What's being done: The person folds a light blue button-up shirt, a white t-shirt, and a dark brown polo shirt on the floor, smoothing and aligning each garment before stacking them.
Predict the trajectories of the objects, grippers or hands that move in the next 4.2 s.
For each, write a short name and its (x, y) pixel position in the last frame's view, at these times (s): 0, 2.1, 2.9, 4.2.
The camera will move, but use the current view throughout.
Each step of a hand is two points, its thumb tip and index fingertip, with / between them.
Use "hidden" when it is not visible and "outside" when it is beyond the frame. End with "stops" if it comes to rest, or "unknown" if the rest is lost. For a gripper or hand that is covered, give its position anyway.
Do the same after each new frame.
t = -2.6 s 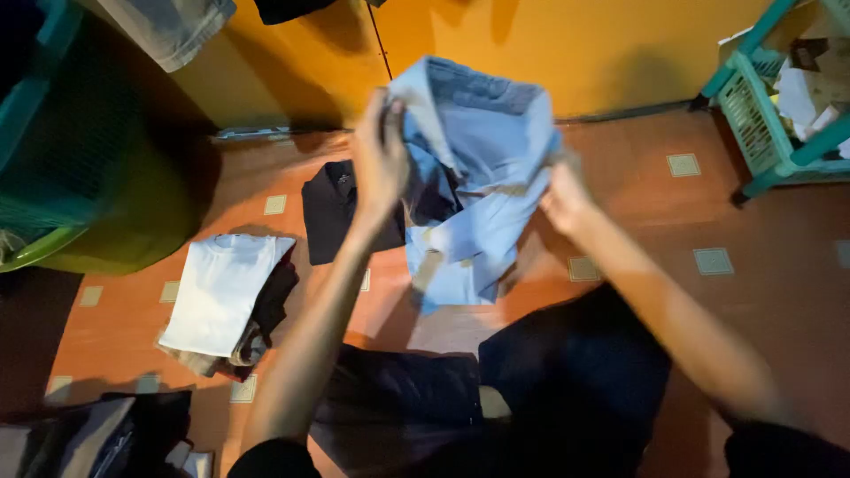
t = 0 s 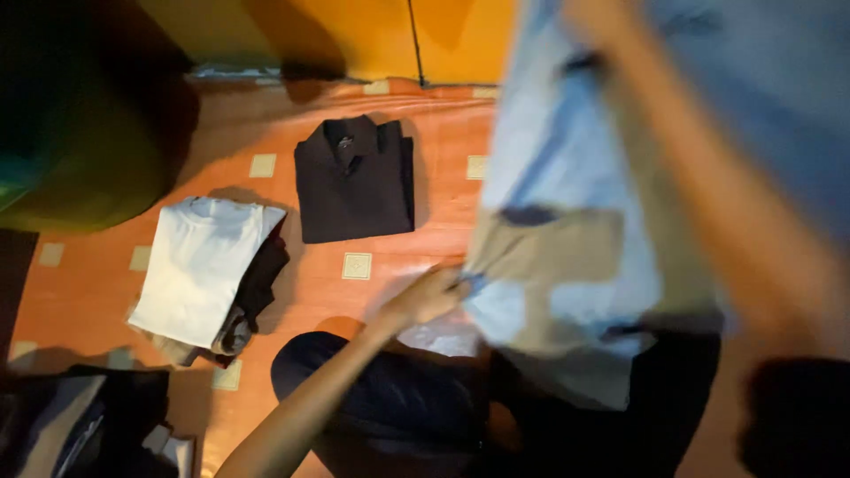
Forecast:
light blue button-up shirt: (591, 199) outside (517, 205) (525, 193)
left hand: (473, 288)/(468, 289) (354, 131)/(356, 97) (406, 328)/(411, 317) (480, 156)/(477, 128)
right hand: (475, 68)/(458, 37) outside (640, 280)/(630, 278) (664, 98)/(688, 55)

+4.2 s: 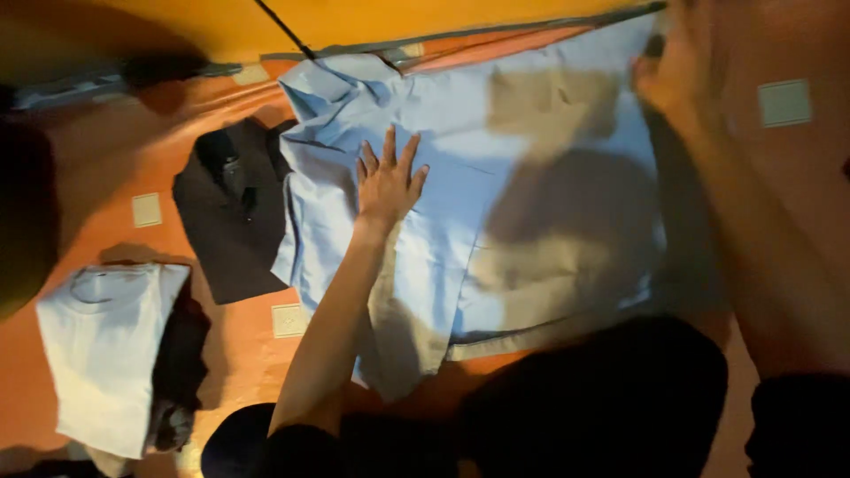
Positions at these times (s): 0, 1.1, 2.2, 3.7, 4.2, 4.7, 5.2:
light blue button-up shirt: (485, 206) (487, 212) (485, 166) (502, 210) stops
left hand: (425, 168)/(415, 132) (397, 323)/(398, 298) (351, 271)/(342, 264) (354, 312)/(353, 294) (334, 296)/(334, 284) (346, 303)/(343, 298) (371, 322)/(357, 295)
right hand: (643, 56)/outside (561, 307)/(555, 291) (673, 192)/(683, 182) (676, 264)/(665, 256) (675, 250)/(667, 227) (690, 257)/(685, 231) (632, 225)/(635, 200)

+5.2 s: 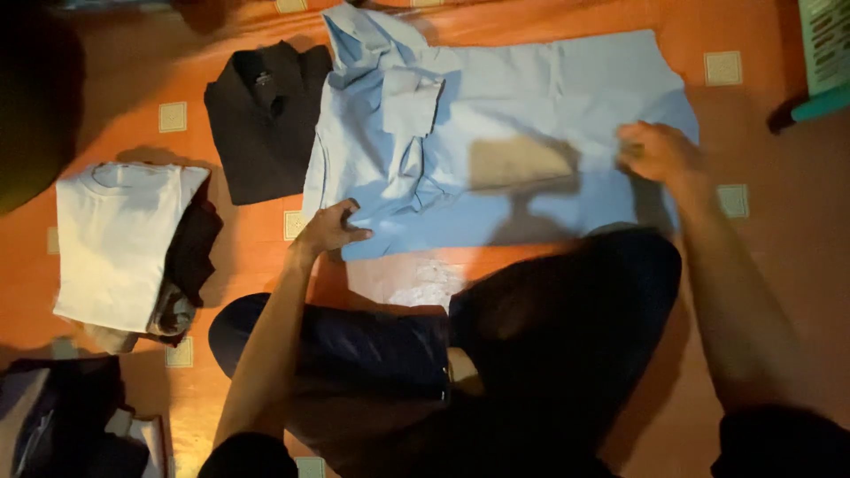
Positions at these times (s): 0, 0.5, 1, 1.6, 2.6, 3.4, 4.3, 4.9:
light blue button-up shirt: (502, 139) (511, 137) (498, 153) (481, 167) (512, 155) (503, 156) (514, 156) (519, 158)
left hand: (372, 235)/(359, 213) (424, 233)/(426, 226) (430, 238)/(428, 221) (422, 255)/(421, 219) (390, 229)/(388, 214) (380, 243)/(395, 219) (357, 261)/(352, 238) (342, 253)/(346, 242)
right hand: (618, 159)/(622, 139) (444, 147)/(444, 146) (479, 44)/(483, 39) (676, 85)/(670, 68) (691, 209)/(662, 175) (670, 151)/(683, 166) (549, 169)/(544, 154) (458, 169)/(458, 168)

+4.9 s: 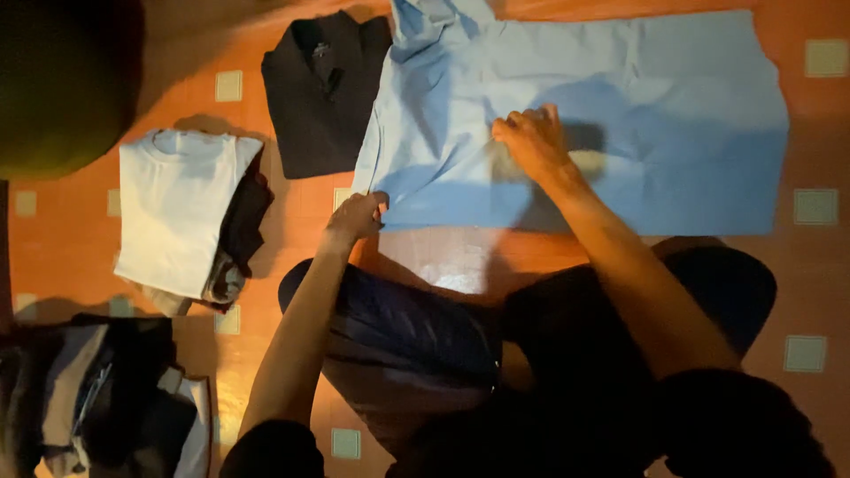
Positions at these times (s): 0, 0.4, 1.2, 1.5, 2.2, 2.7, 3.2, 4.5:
light blue button-up shirt: (564, 122) (556, 116) (555, 121) (558, 121) (557, 122) (547, 120) (551, 117) (556, 151)
left hand: (378, 220)/(382, 209) (390, 229)/(378, 214) (487, 145)/(478, 136) (484, 132)/(477, 124) (371, 220)/(371, 197) (362, 225)/(356, 203) (364, 225)/(352, 205) (437, 248)/(438, 239)
right hand: (499, 134)/(499, 132) (600, 140)/(603, 114) (706, 165)/(718, 146) (721, 152)/(727, 134) (725, 186)/(761, 162) (729, 175)/(748, 179) (730, 176)/(755, 178) (594, 240)/(593, 239)

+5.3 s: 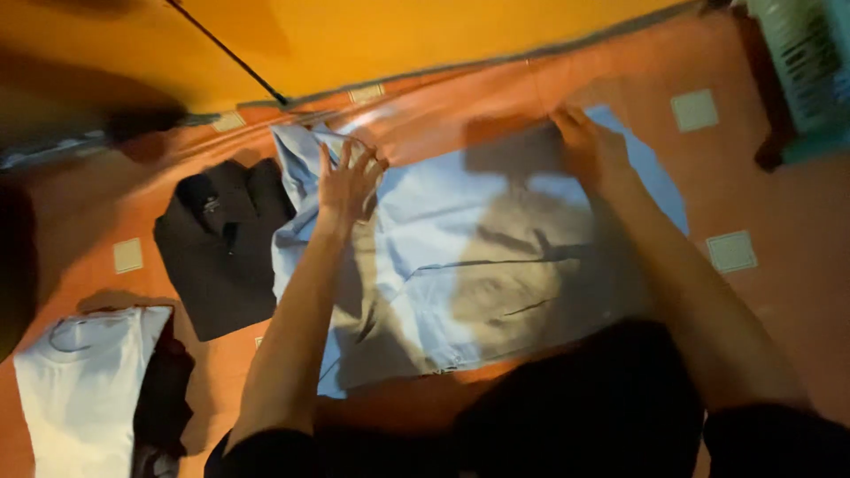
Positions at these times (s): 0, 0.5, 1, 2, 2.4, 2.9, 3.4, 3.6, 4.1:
light blue button-up shirt: (471, 252) (462, 246) (473, 279) (491, 274) (455, 294) (466, 287) (465, 286) (461, 277) (462, 275)
left hand: (367, 192)/(385, 158) (313, 162)/(316, 156) (322, 254)/(317, 247) (308, 264)/(301, 251) (296, 256)/(293, 252) (301, 258)/(266, 271) (285, 251)/(266, 245) (271, 247)/(273, 244) (297, 256)/(264, 238)
right hand: (567, 151)/(559, 136) (595, 132)/(605, 112) (629, 186)/(640, 174) (384, 240)/(392, 232) (474, 463)/(451, 448) (463, 393)/(451, 387) (624, 167)/(624, 150) (636, 160)/(641, 157) (637, 168)/(643, 158)

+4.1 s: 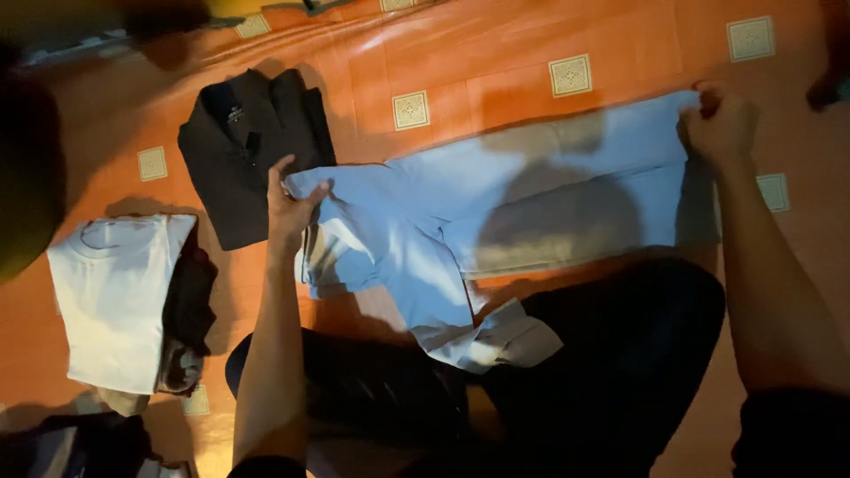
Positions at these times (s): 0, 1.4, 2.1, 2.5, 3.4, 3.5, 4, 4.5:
left hand: (323, 178)/(289, 158) (326, 203)/(317, 192) (356, 231)/(360, 217) (364, 225)/(354, 206) (347, 189)/(341, 184) (350, 186)/(340, 182) (353, 176)/(334, 163) (319, 175)/(313, 169)
right hand: (689, 106)/(697, 95) (504, 350)/(503, 327) (572, 264)/(576, 254) (587, 251)/(592, 247) (634, 213)/(625, 197) (633, 199)/(627, 182) (660, 132)/(664, 112) (665, 116)/(668, 122)

